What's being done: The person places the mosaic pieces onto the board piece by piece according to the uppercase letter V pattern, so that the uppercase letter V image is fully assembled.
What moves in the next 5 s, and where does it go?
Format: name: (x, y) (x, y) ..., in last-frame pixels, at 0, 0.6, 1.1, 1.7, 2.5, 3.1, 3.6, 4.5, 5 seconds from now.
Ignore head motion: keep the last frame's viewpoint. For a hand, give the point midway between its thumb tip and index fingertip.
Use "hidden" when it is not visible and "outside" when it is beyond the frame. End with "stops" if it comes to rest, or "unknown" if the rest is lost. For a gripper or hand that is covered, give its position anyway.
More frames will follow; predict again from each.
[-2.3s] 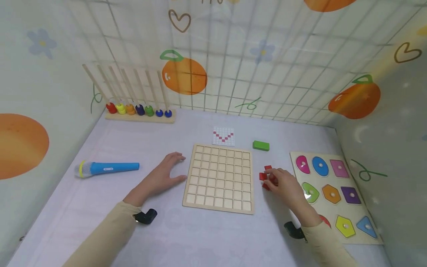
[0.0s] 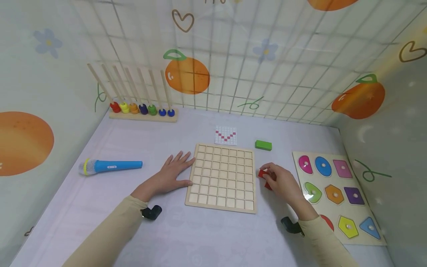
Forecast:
red square mosaic tile: (262, 174) (251, 177) (241, 180) (229, 185) (223, 192) stops
right hand: (260, 173) (250, 176) (240, 180) (227, 185) (222, 193) (221, 194) (220, 193) (231, 188) (250, 185)

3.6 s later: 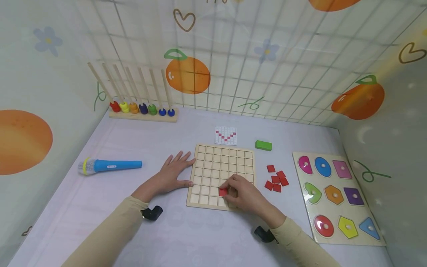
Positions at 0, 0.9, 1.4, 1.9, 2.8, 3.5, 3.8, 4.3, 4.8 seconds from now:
red square mosaic tile: (269, 185) (269, 185) (269, 185) (269, 185) (264, 183) (262, 182) (262, 181) (260, 178) (254, 177)
right hand: (221, 193) (231, 188) (250, 185) (266, 185) (262, 183) (260, 184) (260, 181) (258, 178) (253, 177)

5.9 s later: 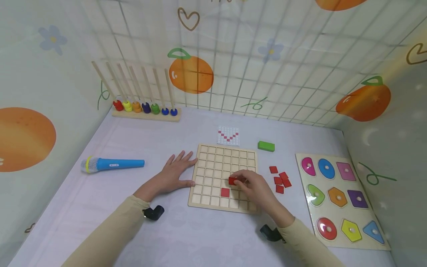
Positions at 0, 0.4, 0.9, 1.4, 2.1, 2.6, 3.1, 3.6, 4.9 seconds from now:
red square mosaic tile: (233, 180) (225, 182) (219, 182) stops
right hand: (231, 180) (222, 181) (217, 182) (215, 183) (215, 183) (214, 182) (216, 181) (223, 184) (262, 172)

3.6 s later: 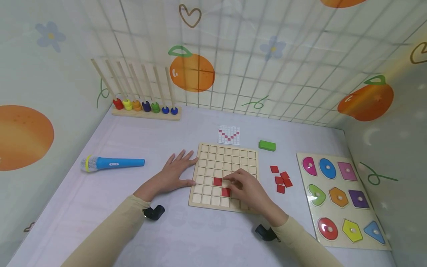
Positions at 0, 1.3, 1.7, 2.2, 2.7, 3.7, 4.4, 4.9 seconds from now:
red square mosaic tile: (274, 169) (274, 169) (274, 169) (273, 169) (269, 170) (267, 168) stops
right hand: (224, 183) (263, 171) (268, 170) (270, 169) (265, 170) (264, 169) stops

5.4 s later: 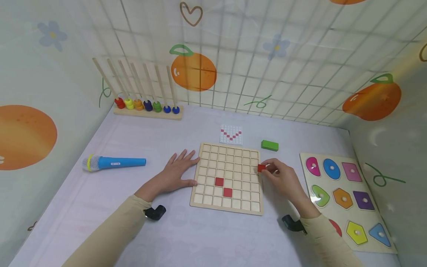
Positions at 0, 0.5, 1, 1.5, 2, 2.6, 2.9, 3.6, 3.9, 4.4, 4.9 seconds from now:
red square mosaic tile: (262, 168) (252, 171) (242, 174) (231, 174) (222, 173) (215, 172) (212, 171) stops
right hand: (261, 168) (251, 171) (241, 174) (230, 175) (220, 173) (213, 172) (211, 172) (210, 173) (210, 173) (210, 172) (213, 173)

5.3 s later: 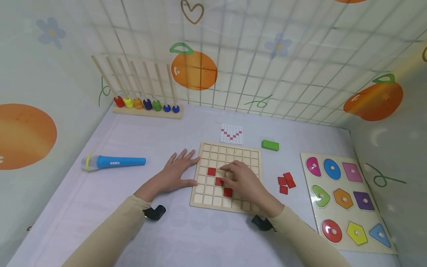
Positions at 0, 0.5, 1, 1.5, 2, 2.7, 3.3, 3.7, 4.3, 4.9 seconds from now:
red square mosaic tile: (284, 190) (284, 190) (284, 189) (284, 189) (284, 188) (276, 188) (271, 187) (271, 186) (271, 181) (260, 177)
right hand: (220, 174) (233, 178) (250, 181) (266, 183) (280, 187) (274, 188) (270, 187) (269, 187) (268, 180) (260, 177)

